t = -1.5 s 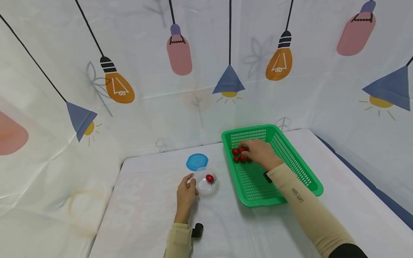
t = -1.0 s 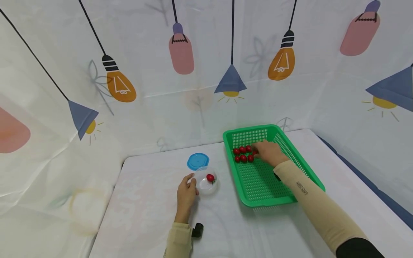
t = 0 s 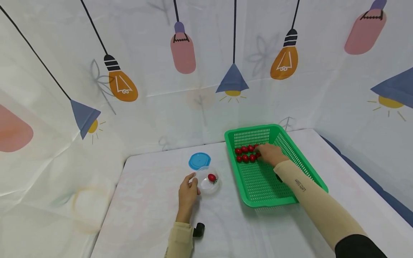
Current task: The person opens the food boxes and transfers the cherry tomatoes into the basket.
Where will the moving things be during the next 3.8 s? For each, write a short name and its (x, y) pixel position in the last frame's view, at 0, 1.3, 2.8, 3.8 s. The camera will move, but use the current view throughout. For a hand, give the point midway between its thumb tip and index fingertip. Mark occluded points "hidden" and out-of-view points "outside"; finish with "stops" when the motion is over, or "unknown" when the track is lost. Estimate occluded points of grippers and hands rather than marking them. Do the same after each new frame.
right hand: (258, 157) (255, 151) (227, 157) (214, 165)

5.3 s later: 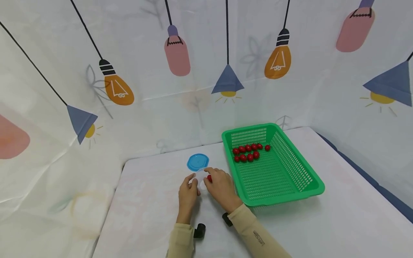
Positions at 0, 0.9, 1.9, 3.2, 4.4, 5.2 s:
red cherry tomato: (210, 178) hidden hidden (205, 180) (207, 162) (221, 147)
right hand: (205, 176) (209, 185) (210, 189) (203, 183) (205, 163) (220, 148)

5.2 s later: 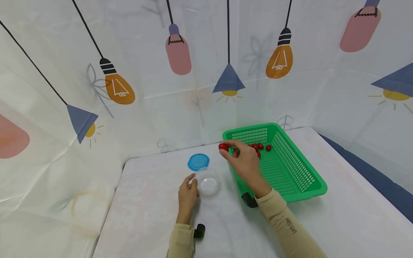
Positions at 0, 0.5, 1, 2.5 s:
red cherry tomato: (223, 147) (236, 140) (249, 132) (263, 142)
right hand: (223, 148) (234, 141) (250, 132) (264, 144)

